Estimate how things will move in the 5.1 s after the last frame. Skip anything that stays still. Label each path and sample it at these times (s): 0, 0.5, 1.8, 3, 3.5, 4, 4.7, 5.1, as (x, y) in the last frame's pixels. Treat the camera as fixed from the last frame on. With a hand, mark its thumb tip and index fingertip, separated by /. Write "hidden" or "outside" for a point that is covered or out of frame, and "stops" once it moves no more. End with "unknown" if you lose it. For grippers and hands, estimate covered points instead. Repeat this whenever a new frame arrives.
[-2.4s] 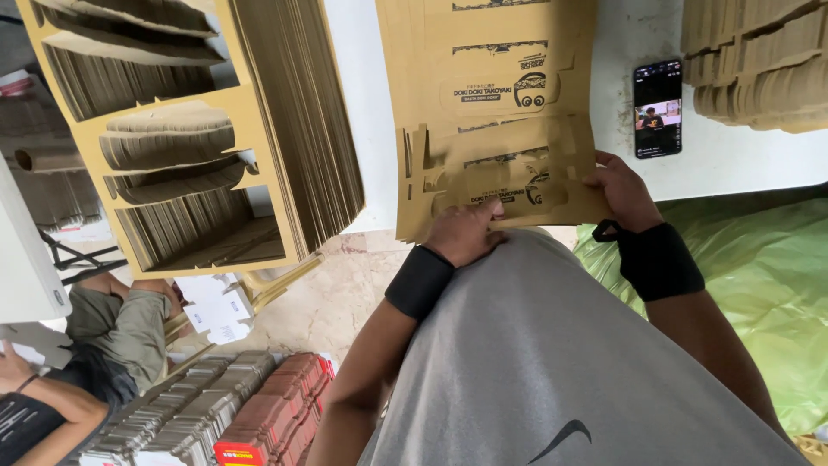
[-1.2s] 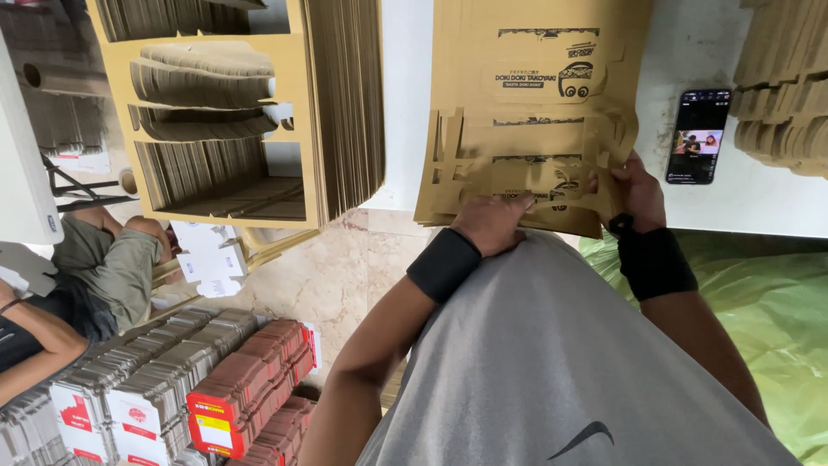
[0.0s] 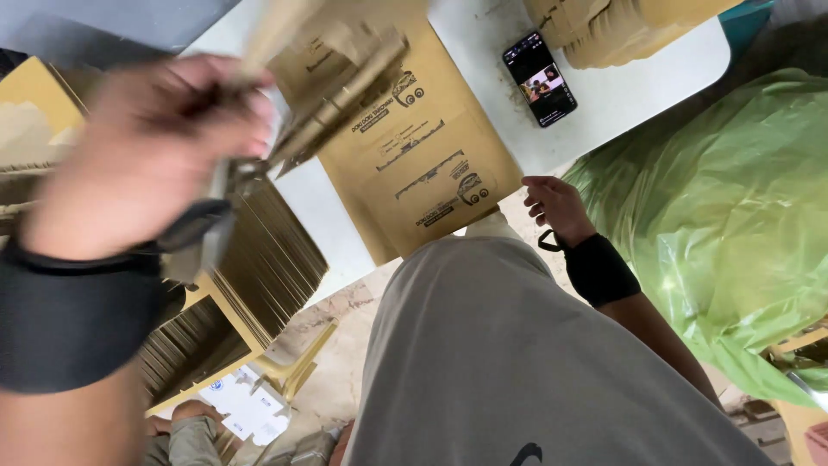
bunch of printed die-cut brown cardboard sheets: (323, 91) (314, 154) (328, 155) (315, 135) (357, 121) (376, 118) (377, 112) (376, 119)
left hand: (268, 117)/(277, 95) (171, 99)/(211, 68) (240, 171)/(229, 145) (245, 185)/(205, 95) (233, 172)/(203, 74) (241, 164)/(209, 69) (235, 163)/(207, 73) (219, 167)/(186, 86)
right hand: (532, 188)/(523, 185) (519, 191)/(510, 183) (501, 192)/(507, 155) (460, 159)/(480, 142) (430, 160)/(430, 170) (456, 158)/(463, 158) (446, 142)/(440, 134) (455, 139)/(456, 144)

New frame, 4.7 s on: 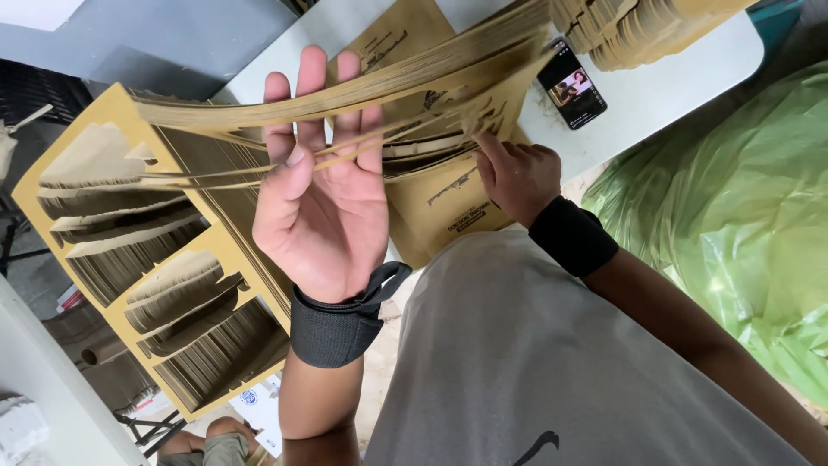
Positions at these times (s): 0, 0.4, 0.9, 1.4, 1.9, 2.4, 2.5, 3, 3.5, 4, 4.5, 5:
bunch of printed die-cut brown cardboard sheets: (420, 116) (420, 123) (419, 120) (411, 131) (431, 141) (420, 153) (425, 160) (431, 179) (437, 185) (426, 190) (437, 187) (441, 196)
left hand: (306, 156)/(279, 83) (295, 158)/(273, 86) (292, 144)/(276, 112) (405, 186)/(365, 106) (413, 163)/(391, 126) (412, 176)/(391, 178) (414, 188)/(392, 193) (426, 207)/(406, 202) (426, 208)/(401, 204) (403, 233)/(355, 237) (403, 228)/(359, 213) (393, 245)/(363, 237)
right hand: (481, 146)/(476, 140) (488, 146)/(490, 150) (481, 146)/(481, 132) (477, 143)/(479, 125) (484, 149)/(472, 116) (488, 140)/(473, 128) (487, 146)/(472, 137) (493, 171)/(482, 163) (493, 171)/(481, 163) (499, 173)/(483, 170) (499, 171)/(488, 168) (498, 174)/(490, 171)

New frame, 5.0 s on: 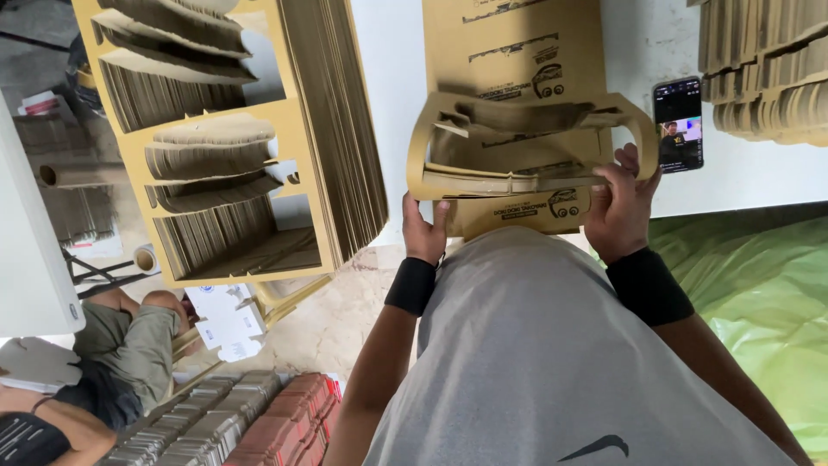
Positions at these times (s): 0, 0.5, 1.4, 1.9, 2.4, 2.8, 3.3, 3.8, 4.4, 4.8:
bunch of printed die-cut brown cardboard sheets: (524, 175) (528, 172) (525, 151) (529, 133) (536, 39) (506, 102) (506, 127) (510, 121) (510, 116) (503, 121)
left hand: (444, 201)/(417, 179) (442, 199)/(424, 189) (442, 190)/(424, 184) (446, 199)/(427, 182) (422, 142)/(394, 121) (451, 158)/(432, 147) (453, 188)/(441, 190) (449, 185)/(431, 177) stops
right hand: (599, 179)/(595, 173) (601, 188)/(605, 166) (601, 155)/(619, 146) (629, 150)/(640, 142) (664, 59)/(663, 58) (589, 115)/(599, 108) (571, 137)/(590, 130) (570, 135)/(586, 128) (581, 131)/(596, 125) (575, 119)/(572, 99)

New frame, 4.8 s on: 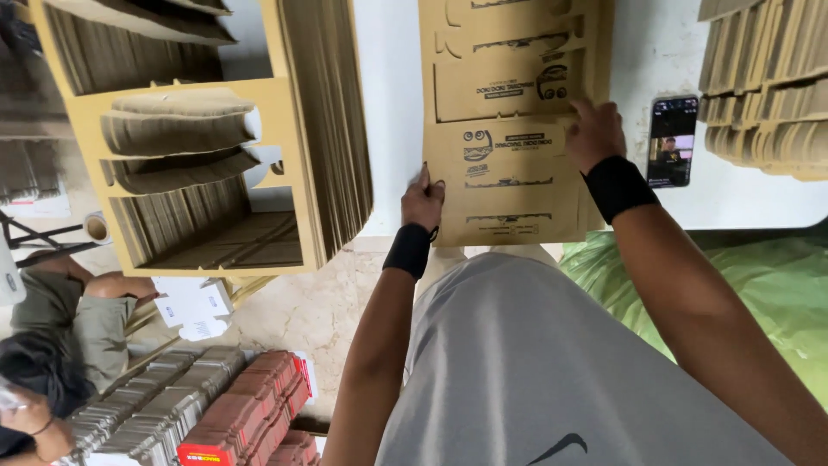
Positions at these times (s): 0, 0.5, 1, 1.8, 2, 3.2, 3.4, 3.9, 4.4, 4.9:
left hand: (441, 180)/(426, 165) (438, 185)/(427, 170) (427, 206)/(428, 203) (448, 216)/(433, 219) (445, 215)/(431, 211) (440, 218)/(426, 219) (446, 218)/(428, 221) (442, 218)/(429, 221) (449, 214)/(433, 215) (449, 213)/(434, 215)
right hand: (577, 126)/(576, 105) (569, 122)/(577, 112) (567, 122)/(574, 110) (460, 217)/(476, 230) (447, 217)/(463, 230) (447, 222)/(463, 223) (461, 237)/(469, 238) (460, 212)/(468, 223) (450, 221)/(471, 228) (460, 230)/(479, 231)

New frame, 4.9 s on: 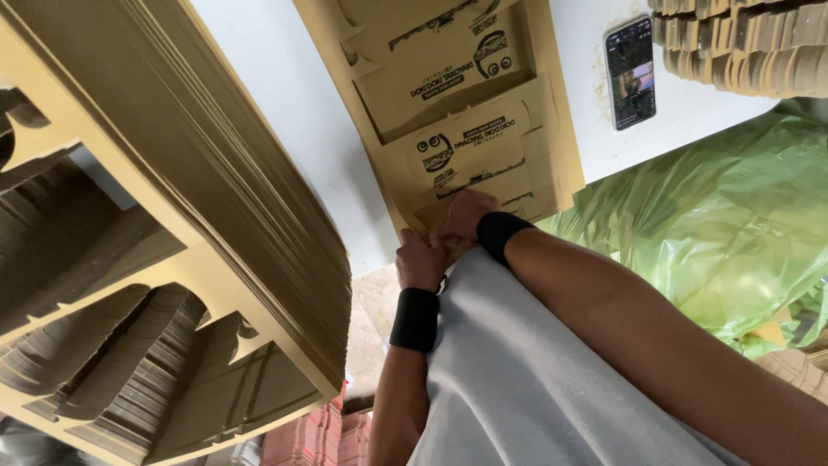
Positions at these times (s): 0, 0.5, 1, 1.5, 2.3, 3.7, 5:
bunch of printed die-cut brown cardboard sheets: (457, 113) (455, 112) (464, 130) (486, 127) (475, 125) (465, 122) (447, 115)
left hand: (435, 237)/(420, 242) (445, 236)/(432, 245) (435, 267)/(446, 252) (440, 257)/(449, 242) (443, 262)/(469, 249) (448, 249)/(419, 252) (421, 246)/(387, 236)
right hand: (448, 239)/(468, 234) (459, 233)/(469, 237) (441, 256)/(463, 255) (447, 238)/(468, 240) (493, 243)/(514, 239) (500, 235)/(519, 233) (538, 211)/(521, 226)

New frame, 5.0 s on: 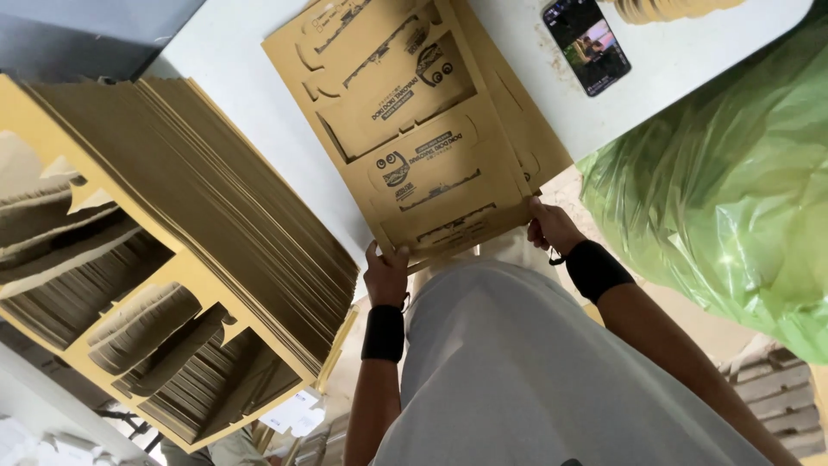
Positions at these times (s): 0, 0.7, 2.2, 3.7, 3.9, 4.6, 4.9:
left hand: (406, 251)/(380, 247) (517, 219)/(510, 138) (485, 197)/(503, 136) (494, 193)/(495, 130) (490, 192)/(491, 133) (513, 178)/(473, 127) (505, 178)/(466, 124)
right hand: (536, 200)/(526, 220) (530, 200)/(524, 228) (533, 194)/(522, 225) (506, 205)/(520, 216) (499, 201)/(516, 213) (525, 215)/(532, 214) (510, 207)/(523, 213)

